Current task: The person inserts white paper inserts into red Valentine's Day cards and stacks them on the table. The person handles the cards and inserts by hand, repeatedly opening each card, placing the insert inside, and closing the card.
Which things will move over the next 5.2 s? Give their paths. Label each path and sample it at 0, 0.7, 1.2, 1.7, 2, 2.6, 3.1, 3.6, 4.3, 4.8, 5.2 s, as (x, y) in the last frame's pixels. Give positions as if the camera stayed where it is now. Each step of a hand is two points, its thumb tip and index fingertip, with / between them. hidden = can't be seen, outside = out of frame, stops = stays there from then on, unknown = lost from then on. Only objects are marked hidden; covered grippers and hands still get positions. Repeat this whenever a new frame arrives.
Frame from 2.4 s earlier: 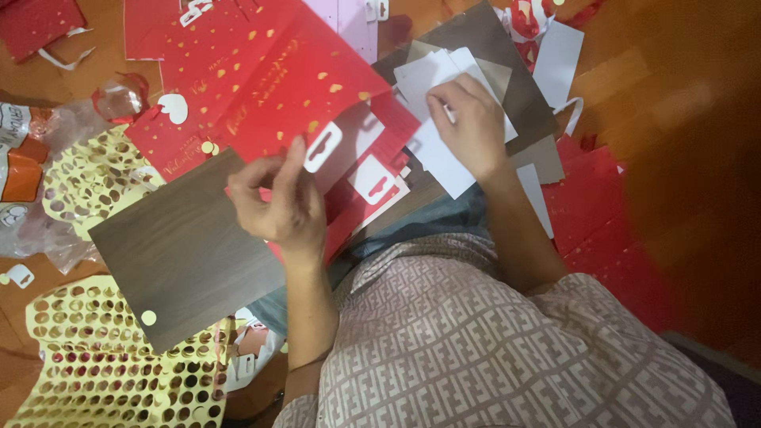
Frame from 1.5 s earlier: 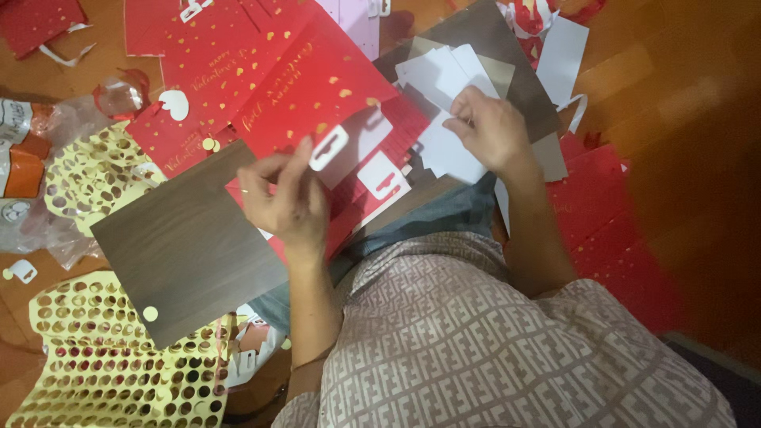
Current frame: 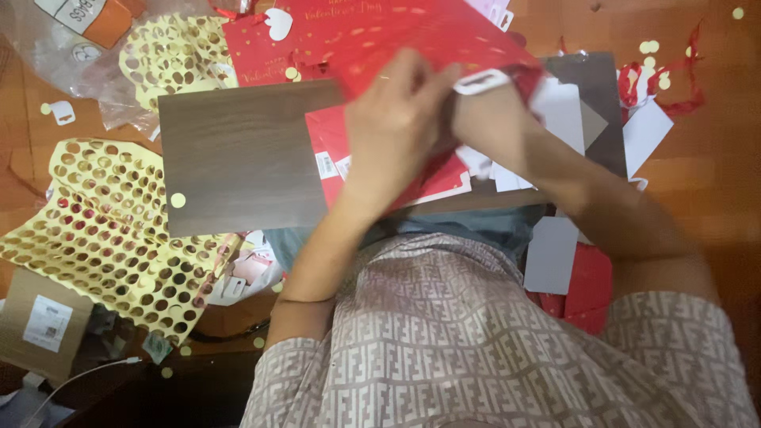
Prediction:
red Valentine's Day paper bag with gold hearts: (434, 53) (419, 46) (417, 33) (395, 41) (410, 50) (409, 53) (412, 107) (427, 66) (398, 55) (380, 50) (367, 49)
left hand: (443, 100)/(454, 71) (450, 126)/(470, 89) (420, 123)/(443, 80) (422, 126)/(441, 87) (431, 137)/(454, 99) (440, 156)/(466, 116) (361, 69)/(369, 41) (288, 25)/outside (330, 84)/(333, 71) (365, 101)/(314, 72) (387, 108)/(349, 76)
right hand: (443, 123)/(439, 99) (419, 116)/(419, 89) (410, 115)/(411, 88) (387, 143)/(386, 115) (372, 158)/(371, 130) (375, 170)/(374, 143) (459, 185)/(464, 98) (447, 135)/(496, 21) (426, 91)/(441, 54) (440, 84)/(443, 62) (438, 89)/(441, 63)

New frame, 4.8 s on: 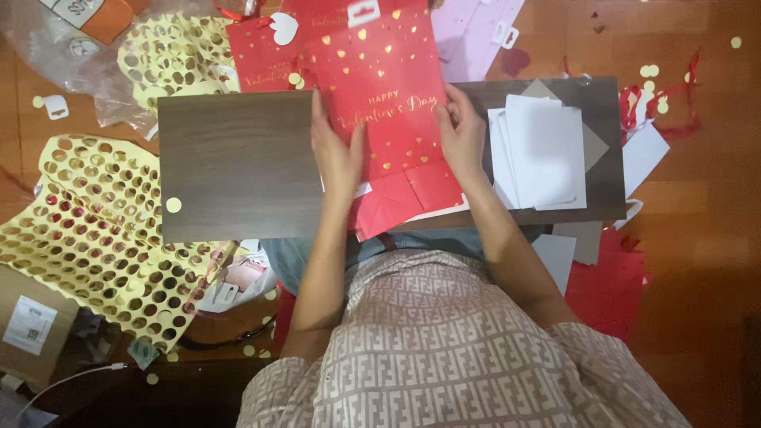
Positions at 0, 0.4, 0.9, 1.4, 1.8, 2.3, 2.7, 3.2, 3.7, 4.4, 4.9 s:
red Valentine's Day paper bag with gold hearts: (380, 89) (377, 92) (379, 82) (381, 47) (356, 15) stops
red Valentine's Day paper bag with gold hearts: (404, 199) (404, 199) (404, 199) (404, 199) (404, 199) (402, 145) (427, 97) (410, 112) (424, 118) (403, 100) (448, 104)
left hand: (364, 122)/(313, 91) (385, 129)/(348, 96) (438, 154)/(419, 110) (431, 152)/(420, 116) (435, 150)/(425, 121) (453, 162)/(436, 158) (468, 166)/(445, 148) (421, 157)/(426, 134) (436, 200)/(449, 169) (397, 152)/(414, 122) (461, 164)/(471, 148)
right hand: (439, 108)/(443, 86) (437, 113)/(441, 88) (444, 100)/(448, 81) (453, 16)/(460, 13) (473, 109)/(473, 96) (461, 144)/(462, 136) (481, 131)/(474, 114) (428, 156)/(427, 146) (396, 134)/(395, 107) (417, 160)/(417, 154) (527, 134)/(534, 124)

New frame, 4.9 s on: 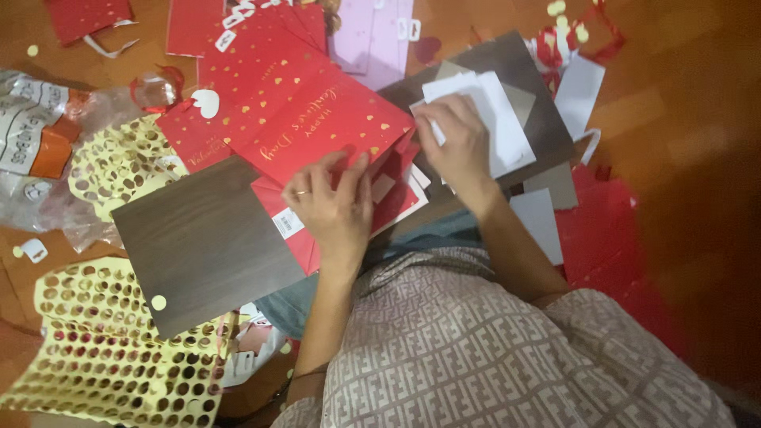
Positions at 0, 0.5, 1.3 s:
red Valentine's Day paper bag with gold hearts: (323, 128) (376, 113) (348, 131)
white paper insert: (490, 117) (490, 117) (470, 111)
left hand: (364, 173)/(363, 157) (399, 179)/(399, 162) (335, 163)/(346, 135)
right hand: (420, 123)/(421, 112) (452, 155)/(506, 104) (495, 121)/(504, 112)

